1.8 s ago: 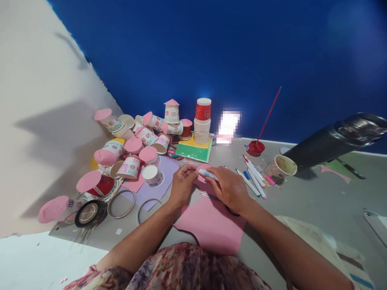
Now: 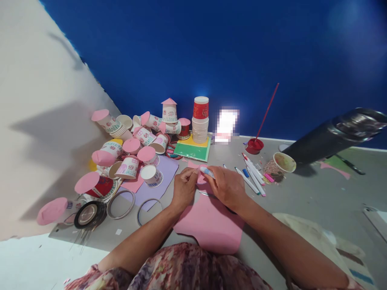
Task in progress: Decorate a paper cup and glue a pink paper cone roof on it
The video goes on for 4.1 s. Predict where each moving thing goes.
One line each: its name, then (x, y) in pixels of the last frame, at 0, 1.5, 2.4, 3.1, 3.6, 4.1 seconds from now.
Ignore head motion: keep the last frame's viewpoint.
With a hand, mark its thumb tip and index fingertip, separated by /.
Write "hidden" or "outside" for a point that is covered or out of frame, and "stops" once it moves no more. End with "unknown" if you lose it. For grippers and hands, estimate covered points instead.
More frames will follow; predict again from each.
white and blue glue tube: (208, 172) (207, 175) (220, 174) hidden hidden (314, 155)
left hand: (199, 171)/(200, 183) (197, 170)/(203, 169) (196, 171)/(194, 172) unknown
right hand: (205, 174)/(207, 171) (205, 176)/(205, 173) (214, 173)/(212, 172) unknown

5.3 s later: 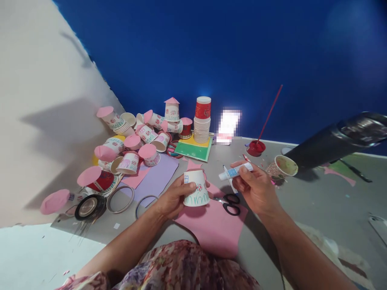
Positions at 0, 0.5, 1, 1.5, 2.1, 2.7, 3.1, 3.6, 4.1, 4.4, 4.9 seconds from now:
white and blue glue tube: (236, 171) (229, 187) (227, 184) (227, 191) (235, 179) (232, 193) (229, 193) (231, 202) (239, 204) (234, 199) (237, 191)
decorated white paper cup: (195, 188) (204, 192) (212, 206) (211, 210) (211, 199) (205, 192) (210, 202) (202, 205) (202, 210) (210, 208) (206, 198)
left hand: (198, 185)/(202, 175) (211, 204)/(212, 188) (215, 219)/(215, 200) (213, 223)/(212, 206) (214, 209)/(215, 191) (212, 202)/(208, 189) (213, 213)/(212, 202) (215, 219)/(212, 208) (216, 226)/(212, 211) (216, 224)/(213, 208) (213, 212)/(211, 195)
right hand: (239, 167)/(231, 168) (225, 186)/(222, 186) (222, 183)/(222, 184) (221, 192)/(220, 195) (232, 172)/(231, 181) (230, 195)/(224, 190) (225, 196)/(219, 190) (234, 211)/(224, 205) (242, 213)/(232, 206) (232, 202)/(227, 198) (236, 188)/(233, 193)

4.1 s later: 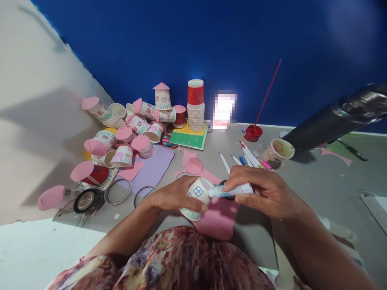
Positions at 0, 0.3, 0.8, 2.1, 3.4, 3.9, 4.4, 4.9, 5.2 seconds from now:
white and blue glue tube: (230, 190) (227, 185) (230, 178) (253, 142) (248, 149) (245, 151) (244, 152) (238, 159) (236, 162)
pink paper cone roof: (194, 166) (194, 166) (194, 166) (194, 166) (193, 162) (194, 162) (207, 150) (213, 151) (213, 151)
decorated white paper cup: (197, 197) (205, 195) (202, 186) (216, 159) stops
left hand: (209, 212)/(206, 197) (210, 210)/(208, 195) (208, 199)/(206, 182) (186, 165)/(195, 162) (184, 163)/(189, 165) (192, 172)/(192, 168) (206, 154)/(202, 155) (217, 150)/(206, 150) (215, 150)/(205, 150)
right hand: (234, 199)/(224, 192) (224, 188)/(219, 185) (228, 175)/(226, 180) (258, 136)/(250, 141) (256, 134)/(249, 144) (254, 137)/(247, 146) (249, 139)/(242, 147) (232, 149)/(233, 156) (226, 153)/(229, 159)

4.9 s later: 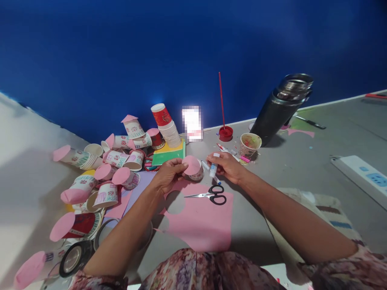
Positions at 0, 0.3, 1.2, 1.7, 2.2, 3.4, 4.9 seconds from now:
left hand: (192, 164)/(185, 166) (191, 164)/(184, 166) (191, 161)/(186, 158) (191, 163)/(187, 161) (190, 162)/(186, 162) (187, 162)/(188, 157) (189, 156)/(185, 164)
right hand: (205, 159)/(211, 164) (202, 164)/(209, 167) (202, 163)/(207, 168) (203, 163)/(203, 161) (198, 165)/(197, 161) stops

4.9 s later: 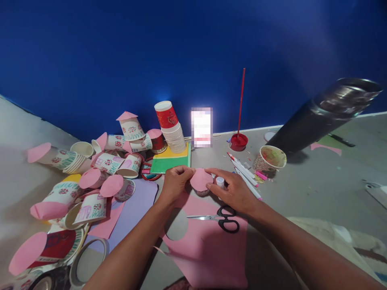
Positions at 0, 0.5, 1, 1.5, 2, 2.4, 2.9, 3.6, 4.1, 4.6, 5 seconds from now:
white and blue glue tube: (220, 181) (219, 182) (220, 182) (225, 183) (221, 186) (228, 184) (223, 184) (224, 184) (225, 184) (225, 184) (228, 178)
left hand: (198, 169)/(192, 178) (196, 170)/(192, 173) (196, 174)/(193, 172) (194, 177)/(197, 165) (197, 180)/(201, 168) (190, 174)/(188, 182) (198, 177)/(190, 187) stops
right hand: (208, 183)/(202, 172) (208, 184)/(202, 172) (208, 184)/(202, 173) (212, 182)/(207, 171) (210, 186)/(205, 173) (215, 172)/(219, 180) (207, 173)/(215, 181) (206, 174)/(216, 182) (207, 175)/(213, 181) (207, 174)/(213, 181) (208, 167)/(213, 174)

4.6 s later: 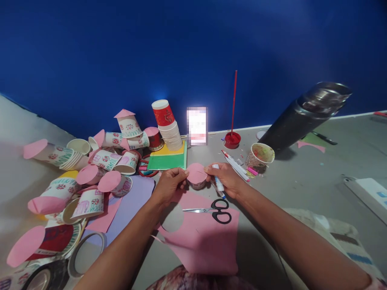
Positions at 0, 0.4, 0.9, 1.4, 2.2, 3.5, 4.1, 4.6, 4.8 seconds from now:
white and blue glue tube: (218, 179) (221, 173) (214, 171) (216, 169) (212, 172) (210, 172) (209, 174) (209, 175) (211, 172)
left hand: (192, 171)/(184, 180) (192, 170)/(184, 180) (192, 171)/(184, 180) (192, 171)/(185, 180) (192, 174)/(196, 165) (185, 174)/(187, 169) (186, 174)/(191, 167) stops
right hand: (201, 169)/(207, 176) (202, 162)/(207, 169) (196, 164)/(210, 170) (199, 161)/(209, 168) (202, 174)/(203, 167) (203, 174)/(200, 166) (201, 176)/(198, 170) (202, 176)/(198, 170) (203, 176)/(201, 169)

